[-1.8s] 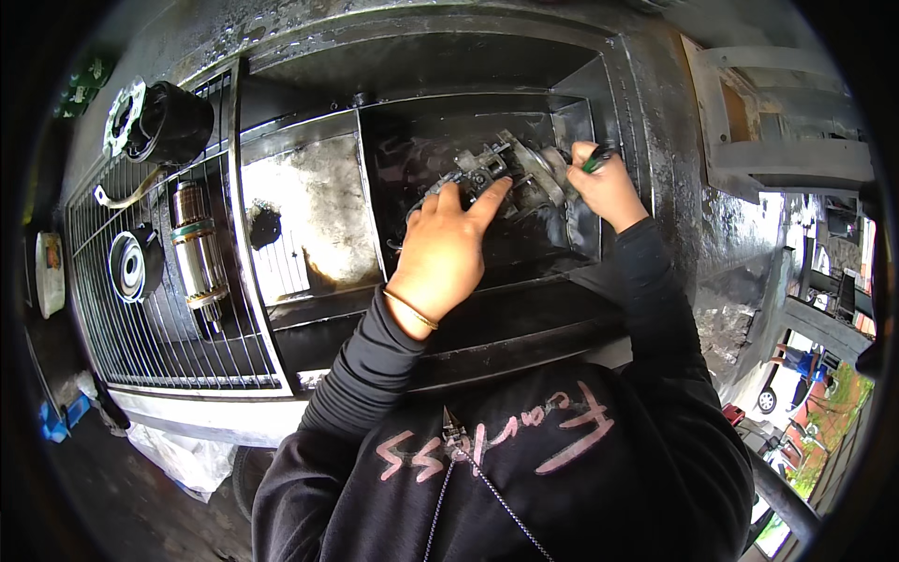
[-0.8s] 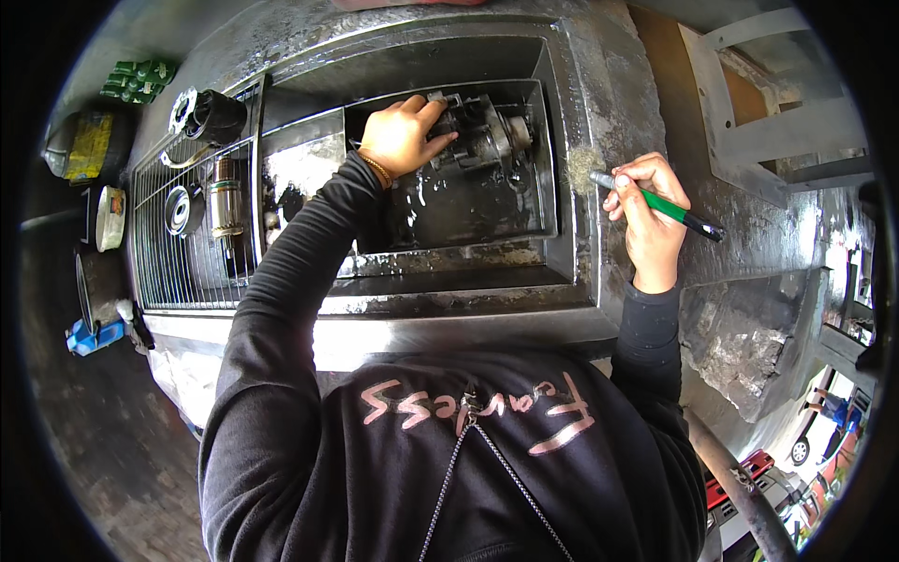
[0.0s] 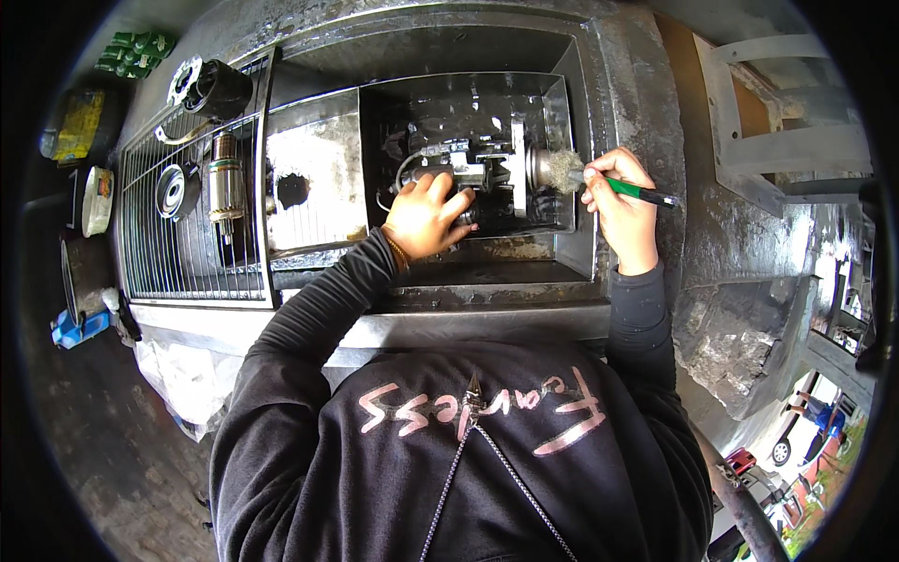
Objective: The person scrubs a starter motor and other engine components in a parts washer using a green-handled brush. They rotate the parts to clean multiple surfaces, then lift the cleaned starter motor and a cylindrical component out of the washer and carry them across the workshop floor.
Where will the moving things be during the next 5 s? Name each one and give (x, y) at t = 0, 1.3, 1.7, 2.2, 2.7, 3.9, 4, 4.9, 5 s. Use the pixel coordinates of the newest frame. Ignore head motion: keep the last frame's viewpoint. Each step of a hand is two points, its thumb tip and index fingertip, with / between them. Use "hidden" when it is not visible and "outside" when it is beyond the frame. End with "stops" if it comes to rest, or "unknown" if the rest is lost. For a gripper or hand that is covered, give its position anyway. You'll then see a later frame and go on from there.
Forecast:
metal starter motor assembly: (480, 169) (483, 171) (480, 176) (479, 175) (473, 175) (466, 180) stops
green-handled brush: (607, 184) (611, 185) (602, 183) (581, 146) (517, 102) (502, 162) (484, 178) (477, 119) (475, 126)
left hand: (468, 226)/(469, 195) (480, 215)/(473, 159) (458, 217)/(467, 186) (443, 221)/(456, 193) (443, 232)/(456, 197) (465, 258)/(461, 244) stops
right hand: (585, 169)/(591, 178) (585, 172)/(589, 177) (577, 169)/(580, 174) (560, 139)/(568, 146) (503, 106)/(510, 114) (484, 174)/(490, 170) (481, 185)/(487, 179) (450, 129)/(475, 126) (451, 130)/(470, 126)

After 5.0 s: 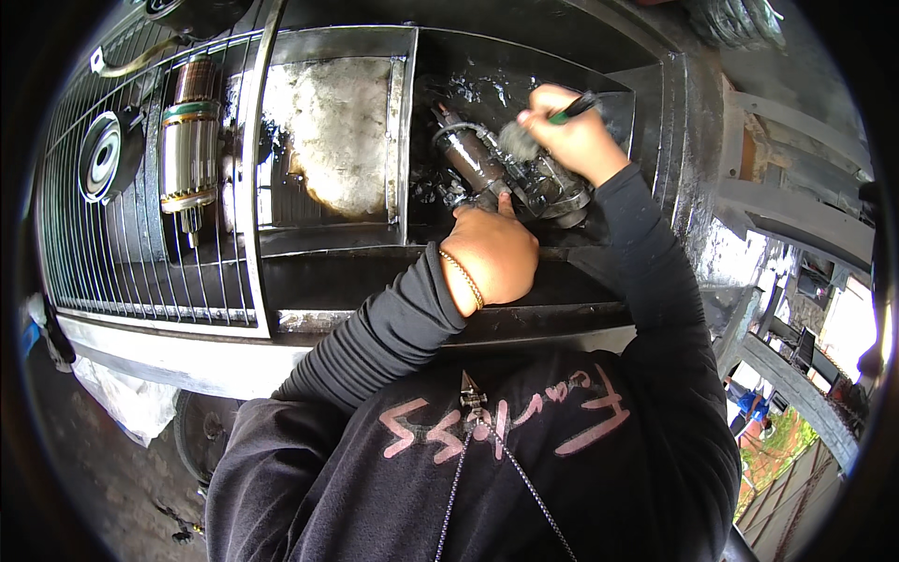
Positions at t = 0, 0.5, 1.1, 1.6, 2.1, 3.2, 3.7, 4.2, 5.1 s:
green-handled brush: (552, 121) (500, 140) (467, 125) (470, 87) (518, 88) (567, 102) (546, 164) (568, 139) (568, 124)
right hand: (519, 115)/(545, 119) (480, 137)/(496, 131) (445, 130)/(458, 122) (447, 89)/(469, 91) (499, 89)/(513, 85) (543, 103)/(563, 108) (537, 162)/(547, 156) (546, 140)/(567, 141) (539, 119)/(566, 125)

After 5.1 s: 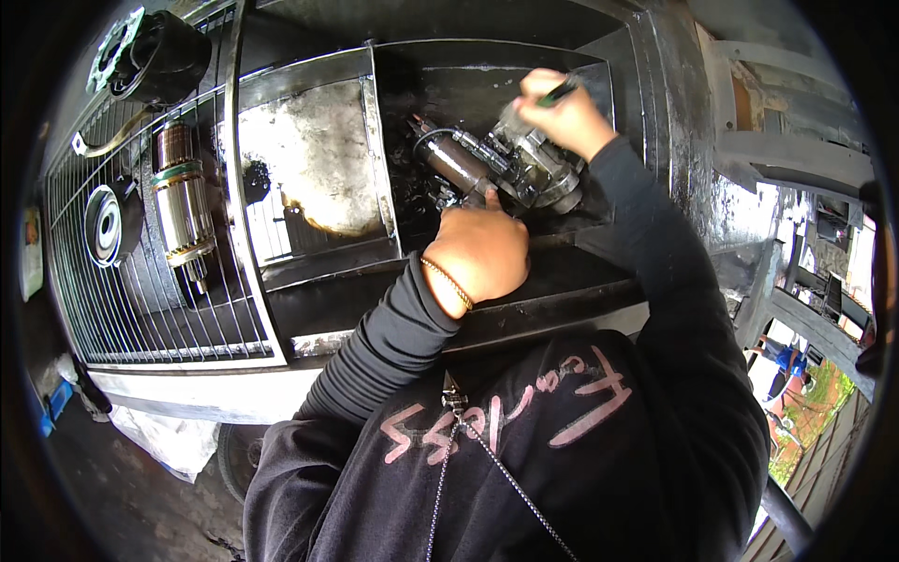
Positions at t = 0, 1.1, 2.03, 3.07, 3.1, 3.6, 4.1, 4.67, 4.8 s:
green-handled brush: (542, 104) (571, 110) (553, 142) (561, 127) (558, 135) (558, 120) (561, 106) (573, 130) (545, 166)
right hand: (512, 105)/(541, 106) (550, 102)/(578, 115) (537, 131)/(552, 132) (525, 147)/(534, 139) (528, 141)/(534, 134) (534, 122)/(553, 119) (546, 122)/(556, 115) (553, 152)/(551, 143) (551, 166)/(545, 158)

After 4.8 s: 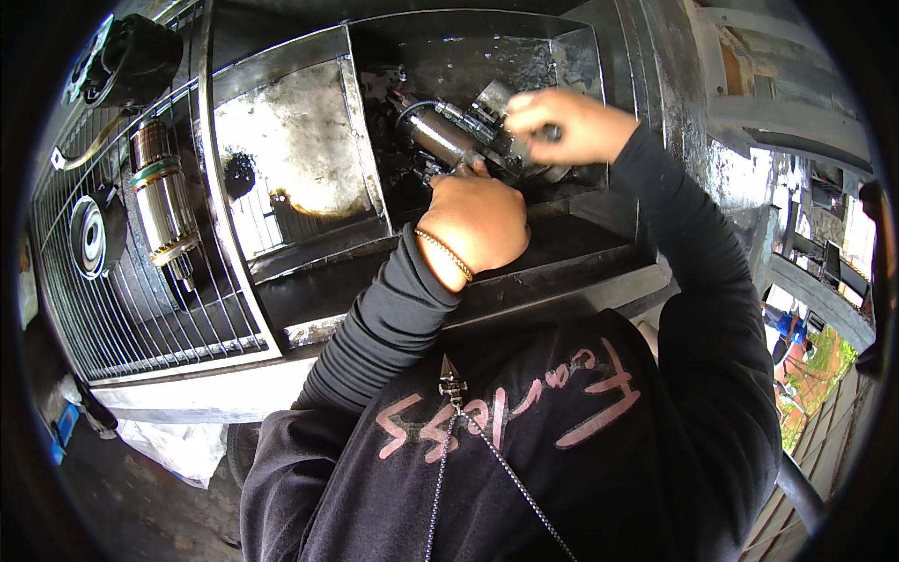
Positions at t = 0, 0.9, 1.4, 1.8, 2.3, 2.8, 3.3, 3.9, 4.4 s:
green-handled brush: (535, 136) (537, 120) (515, 118) (518, 129) (543, 104) (549, 94) (518, 133) (530, 112) (556, 58)
right hand: (541, 136)/(534, 128) (528, 126)/(528, 121) (512, 142)/(513, 142) (510, 125)/(517, 127) (515, 112)/(522, 116) (522, 106)/(524, 113) (501, 136)/(519, 142) (510, 115)/(513, 117) (539, 59)/(545, 51)

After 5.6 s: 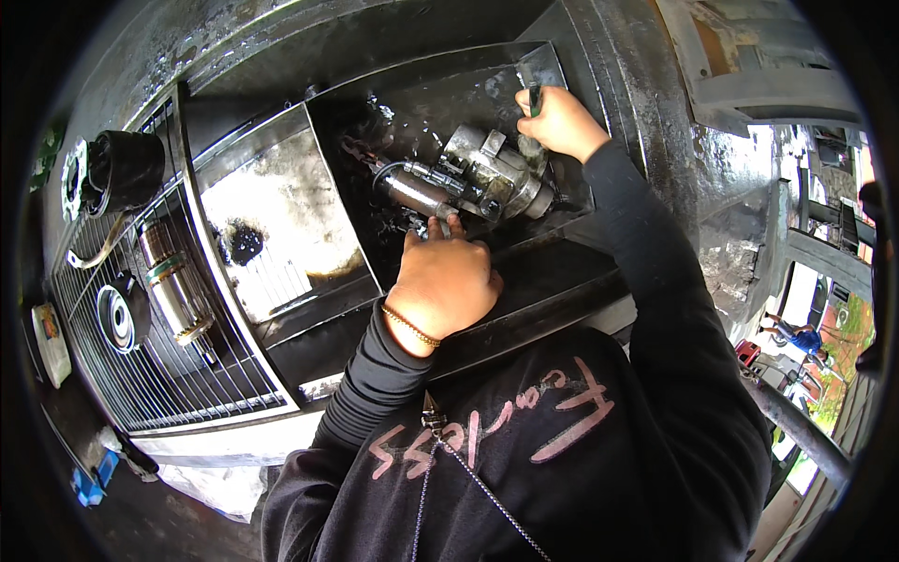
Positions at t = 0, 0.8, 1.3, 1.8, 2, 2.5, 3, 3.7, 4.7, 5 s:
metal starter motor assembly: (464, 185) (464, 184) (463, 182) (462, 185) (462, 185) (463, 183) (475, 186) (454, 176) (452, 175) (452, 168)
green-handled brush: (532, 114) (553, 142) (555, 228) (578, 192) (576, 189) (572, 210) (633, 174) (672, 233) (661, 229) (655, 201)
left hand: (482, 277)/(462, 253) (496, 272)/(475, 247) (491, 269)/(473, 243) (492, 267)/(469, 247) (491, 268)/(475, 245) (487, 266)/(467, 253) (460, 214)/(451, 199) (412, 146)/(392, 134) (450, 125)/(418, 124) (448, 118)/(424, 115)
right hand: (523, 125)/(539, 120) (539, 138)/(556, 132) (546, 212)/(569, 217) (553, 195)/(568, 199) (566, 176)/(576, 183) (558, 209)/(577, 204) (615, 174)/(627, 170) (663, 236)/(672, 227) (653, 236)/(662, 224) (648, 209)/(656, 197)

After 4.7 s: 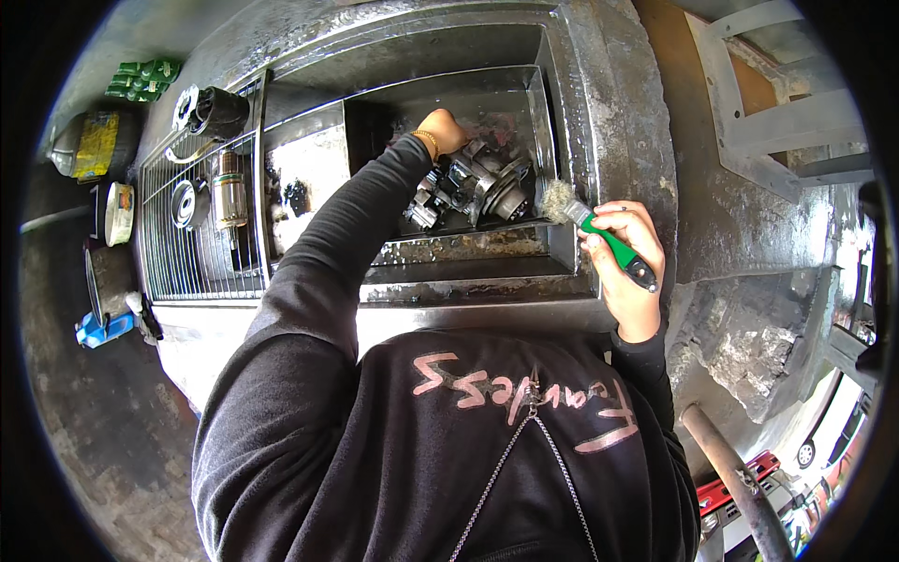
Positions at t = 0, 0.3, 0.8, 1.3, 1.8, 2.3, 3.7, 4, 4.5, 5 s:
metal starter motor assembly: (468, 181) (472, 177) (472, 171) (457, 163) (444, 175) (449, 177) (443, 174) (448, 172) (441, 149) (441, 165)
green-handled brush: (600, 235) (595, 205) (600, 194) (618, 199) (513, 131) (502, 105) (505, 137) (547, 146) (633, 186) (509, 137)
left hand: (471, 138)/(448, 134) (473, 133)/(458, 128) (502, 153)/(476, 132) (468, 171)/(443, 127) (446, 194)/(418, 149) (459, 205)/(440, 152) (452, 204)/(428, 156) (454, 197)/(437, 149) (450, 176)/(434, 132) (449, 202)/(434, 161)
right hand: (591, 242)/(599, 228) (588, 213)/(595, 200) (590, 200)/(598, 188) (607, 201)/(616, 192) (503, 138)/(511, 133) (490, 103)/(500, 102) (491, 139)/(497, 138) (538, 148)/(541, 150) (643, 180)/(638, 186) (502, 146)/(510, 140)

